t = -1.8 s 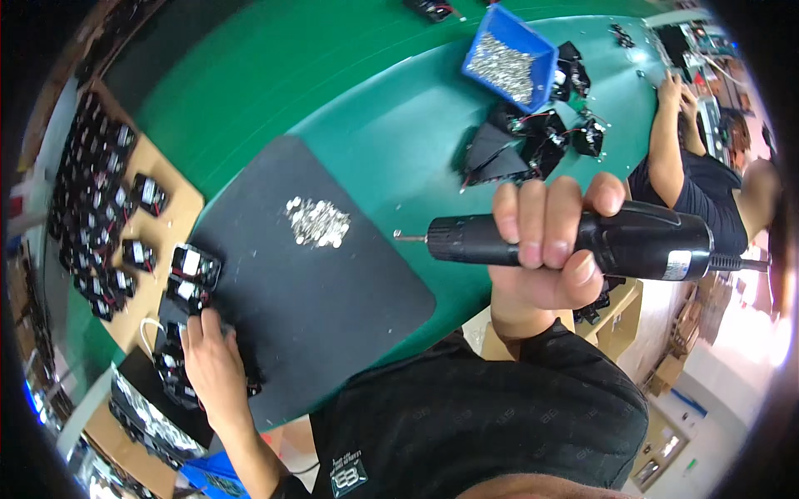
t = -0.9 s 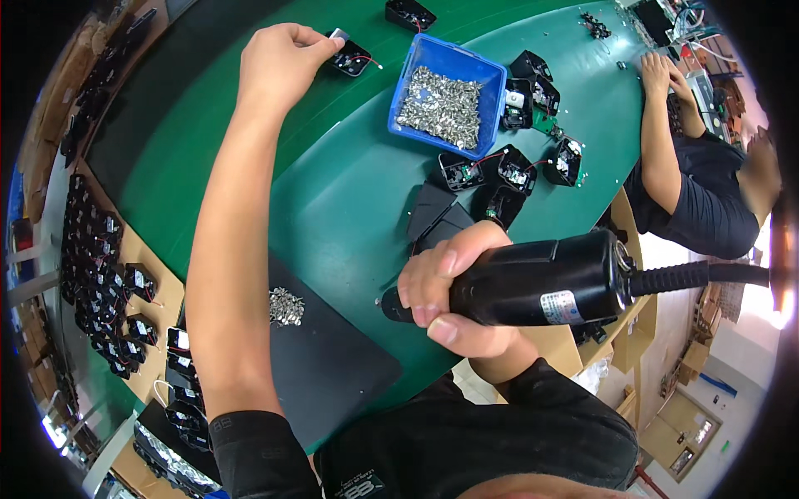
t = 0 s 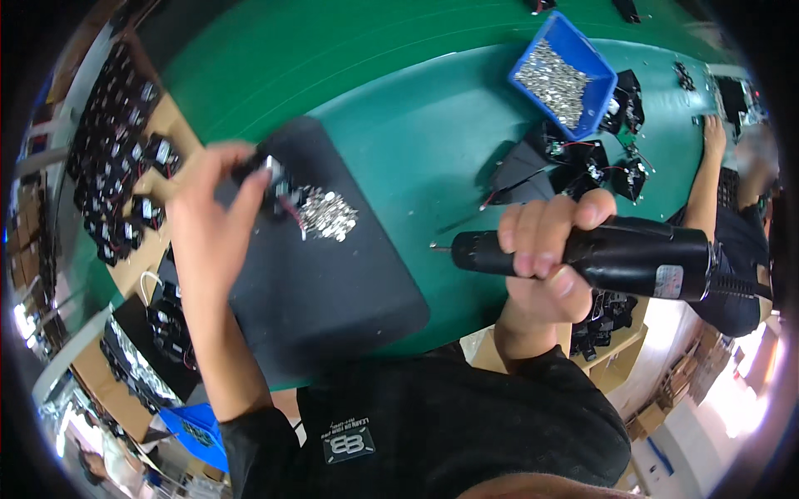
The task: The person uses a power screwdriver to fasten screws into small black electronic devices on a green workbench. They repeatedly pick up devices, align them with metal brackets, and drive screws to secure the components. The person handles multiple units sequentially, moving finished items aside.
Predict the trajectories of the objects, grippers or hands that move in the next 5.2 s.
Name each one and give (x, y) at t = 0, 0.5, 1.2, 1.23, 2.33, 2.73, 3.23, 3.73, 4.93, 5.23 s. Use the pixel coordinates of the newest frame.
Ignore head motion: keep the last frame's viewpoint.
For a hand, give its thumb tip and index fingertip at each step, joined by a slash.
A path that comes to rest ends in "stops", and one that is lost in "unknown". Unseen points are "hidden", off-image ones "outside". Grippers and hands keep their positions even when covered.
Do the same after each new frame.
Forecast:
black electric screwdriver: (587, 254) (487, 356) (432, 399) (431, 398) (290, 324) (280, 339) (448, 437) (598, 393) (585, 326) (463, 245)
black device housing with red wire: (265, 181) (265, 221) (269, 279) (269, 279) (287, 270) (293, 268) (271, 277) (242, 324) stops
black device housing with red wire: hidden hidden hidden hidden hidden hidden hidden hidden (374, 171) (270, 269)
left hand: (262, 171)/(253, 150) (326, 311)/(309, 275) (349, 358)/(324, 329) (350, 359)/(325, 330) unknown
right hand: (551, 285)/(589, 204) (532, 404)/(581, 339) (483, 471)/(515, 428) (483, 472)/(514, 430) (291, 337)/(284, 277) (268, 348)/(282, 322) (383, 448)/(409, 457) (554, 409)/(602, 397) (592, 337)/(650, 281) (435, 232)/(508, 142)

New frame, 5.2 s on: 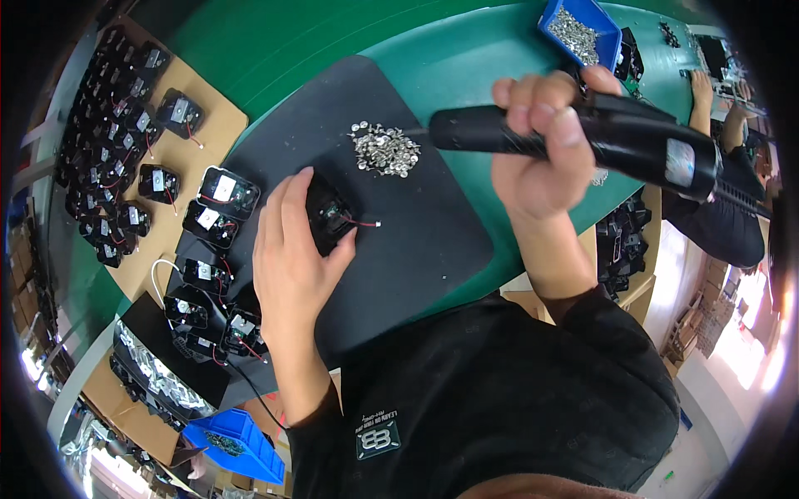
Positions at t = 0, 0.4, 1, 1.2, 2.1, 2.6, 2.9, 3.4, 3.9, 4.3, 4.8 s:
black electric screwdriver: (574, 135) (518, 82) (582, 115) (596, 128) (577, 149) (578, 154) (580, 157) (603, 169) (616, 183) (598, 175) (587, 168)
black device housing with red wire: (325, 212) (306, 224) (294, 225) stops
handful of square metal brackets: hidden hidden hidden hidden hidden hidden (156, 380) (189, 374) (367, 262) (354, 257) (354, 257)
left hand: (336, 231)/(307, 173) (325, 258)/(293, 189) (159, 380)/(138, 375) (180, 370)/(155, 360) (170, 368)/(154, 365) (154, 359)/(154, 367) (150, 367)/(148, 370) (178, 378)/(173, 365) (378, 267)/(375, 261) (361, 269)/(354, 261) (381, 308)/(382, 295)
right hand: (557, 120)/(596, 60) (499, 62)/(525, 9) (625, 95)/(622, 79) (625, 107)/(626, 88) (616, 136)/(628, 91) (626, 147)/(633, 104) (629, 147)/(639, 111) (651, 174)/(668, 124) (661, 194)/(680, 143) (643, 185)/(661, 121) (634, 179)/(646, 119)

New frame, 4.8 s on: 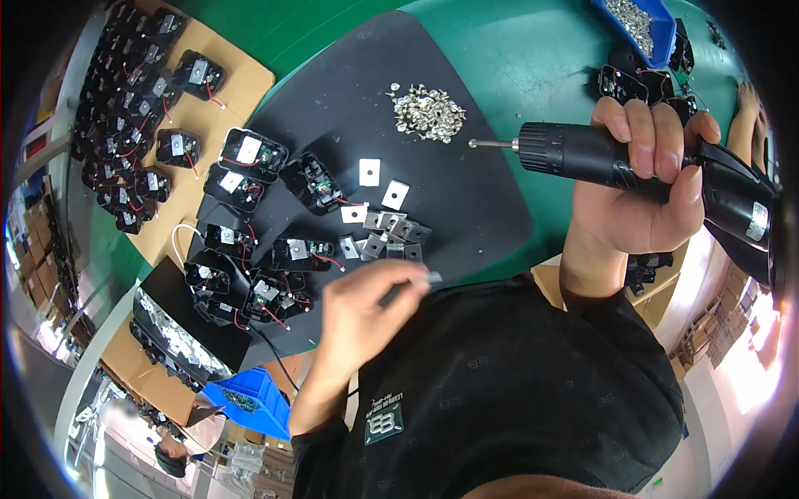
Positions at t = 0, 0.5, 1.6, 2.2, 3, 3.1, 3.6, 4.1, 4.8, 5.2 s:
black electric screwdriver: (649, 166) (643, 160) (652, 187) (647, 208) (630, 242) (634, 242) (620, 233) (559, 165) (474, 125) (448, 150)
black device housing with red wire: (312, 183) (312, 183) (312, 183) (312, 183) (312, 183) (312, 183) (312, 183) (340, 159) (351, 166) (350, 163)
square metal bracket: (428, 278) (315, 178) (334, 150) (334, 150) (334, 150) (334, 150) (334, 150) (336, 145) (349, 150) (348, 147)
left hand: (411, 281)/(414, 268) (313, 188)/(296, 177) (432, 195)/(420, 162) (449, 201)/(440, 174) (413, 242)/(453, 209) (427, 240)/(463, 209) (443, 261)/(451, 218) (355, 188)/(305, 118) (369, 187)/(334, 119) (370, 183)/(337, 118)
right hand: (695, 190)/(713, 128) (686, 180)/(708, 113) (710, 230)/(733, 146) (712, 261)/(736, 178) (703, 339)/(753, 236) (703, 342)/(752, 246) (689, 326)/(732, 233) (630, 239)/(671, 67) (443, 160)/(464, 22) (363, 192)/(405, 124)

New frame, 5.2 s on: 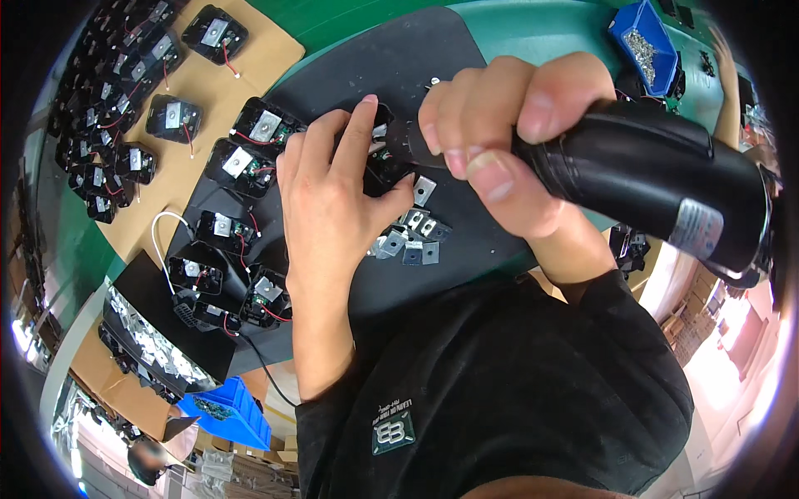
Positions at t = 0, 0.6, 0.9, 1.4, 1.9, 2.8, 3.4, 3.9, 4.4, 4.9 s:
black electric screwdriver: (581, 152) (680, 190) (659, 189) (649, 196) (655, 199) (639, 192) (631, 189) (629, 182) (630, 185) (619, 185)
black device housing with red wire: (381, 152) (318, 131) (303, 98) (284, 93) (221, 65) (204, 58) stops
black device housing with red wire: (225, 230) (225, 230) (225, 230) (225, 230) (223, 217) (222, 196) (111, 331) hidden hidden hidden
black device housing with silver rim: (196, 274) (196, 274) (196, 274) (196, 274) (196, 274) (196, 274) (196, 274) (198, 279) (237, 273) (109, 380)
square metal bracket: (378, 135) (308, 121) (293, 90) (276, 86) (222, 54) (202, 52) stops
left hand: (391, 176)/(372, 102) (338, 161)/(288, 87) (328, 117)/(269, 60) (311, 113)/(254, 61) (243, 83)/(193, 42) (266, 219)/(238, 156) (107, 330)/(89, 335) (300, 302)/(212, 263) (253, 277)/(212, 270) (111, 362)/(101, 384)
right hand: (471, 178)/(545, 121) (711, 230)/(757, 183) (675, 213)/(707, 168) (653, 213)/(682, 167) (645, 228)/(668, 168) (643, 216)/(662, 152) (642, 206)/(654, 150) (644, 201)/(660, 145) (643, 207)/(663, 150) (634, 203)/(644, 149)

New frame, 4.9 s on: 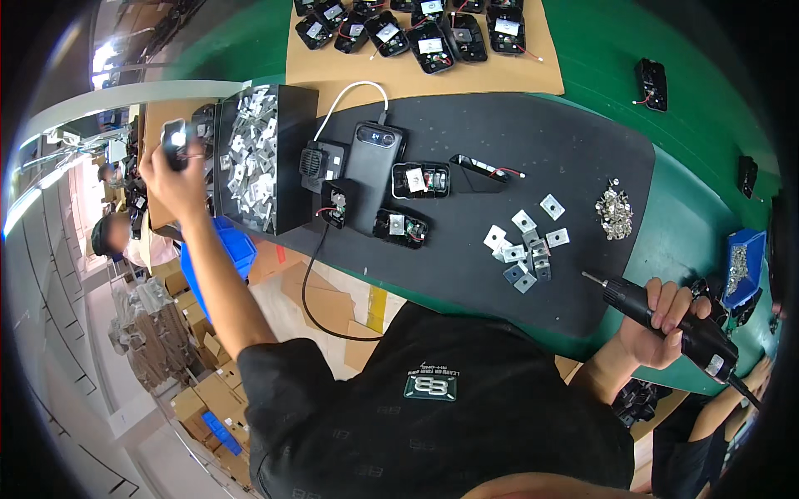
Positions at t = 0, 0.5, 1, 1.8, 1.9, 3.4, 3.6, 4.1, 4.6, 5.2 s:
black electric screwdriver: (672, 324) (672, 320) (671, 329) (666, 329) (665, 330) (683, 311) (701, 290) (709, 311) (703, 340) (698, 353)
black device housing with red wire: (478, 175) (478, 175) (478, 175) (478, 175) (478, 175) (168, 129) hidden hidden hidden hidden
black device housing with red wire: (335, 201) (340, 201) (418, 207) (181, 163) (182, 166) hidden hidden hidden hidden hidden
black device housing with silver rim: (421, 181) (421, 181) (422, 190) (181, 164) (182, 166) hidden hidden hidden hidden hidden
black device housing with red wire: (401, 227) (401, 227) (409, 238) (179, 167) (179, 170) hidden hidden hidden hidden hidden
square metal bracket: (552, 207) (552, 207) (552, 207) (552, 207) (552, 207) (552, 207) (552, 207) (552, 207) (549, 199) (582, 45)
left hand: (195, 134)/(164, 139) (342, 211)/(334, 162) (410, 245)/(445, 199) (197, 159)/(174, 147) (196, 162)/(174, 151) (172, 127)/(163, 121) (179, 122)/(170, 119) (467, 196)/(482, 177) (536, 200)/(546, 186) (572, 42)/(563, 31)
right hand: (674, 341)/(699, 312) (672, 341)/(699, 309) (670, 346)/(702, 316) (670, 345)/(696, 320) (669, 344)/(695, 319) (685, 321)/(724, 294) (705, 283)/(740, 273) (722, 321)/(750, 310) (703, 364)/(728, 349) (686, 375)/(719, 362)

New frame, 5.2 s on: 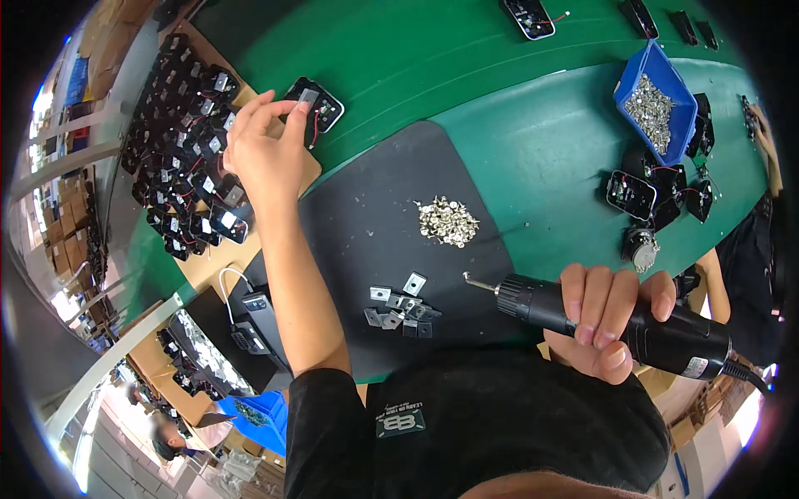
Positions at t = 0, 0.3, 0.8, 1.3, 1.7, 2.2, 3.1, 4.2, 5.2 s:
black electric screwdriver: (618, 322) (613, 324) (627, 338) (570, 375) (569, 389) (545, 388) (372, 297) (338, 298) (461, 416)
square metal bracket: (307, 100) (304, 108) (359, 222) (351, 231) (351, 231) (351, 231) (374, 213) (375, 213) (321, 230)
black device housing with red wire: (312, 109) (304, 110) (363, 233) (353, 237) (353, 237) (353, 237) (374, 223) (375, 222) (327, 237)
left hand: (298, 108)/(287, 106) (305, 105)/(281, 87) (341, 219)/(338, 193) (443, 302)/(434, 279) (423, 323)/(417, 311) (415, 319)/(416, 305) (385, 246)/(357, 191) (381, 247)/(359, 191) (336, 254)/(302, 214)
right hand: (607, 361)/(667, 307) (596, 367)/(659, 308) (594, 371)/(662, 324) (583, 422)/(657, 381) (595, 461)/(656, 425) (563, 472)/(619, 451) (372, 302)/(372, 241) (349, 324)/(322, 297) (483, 441)/(495, 491)

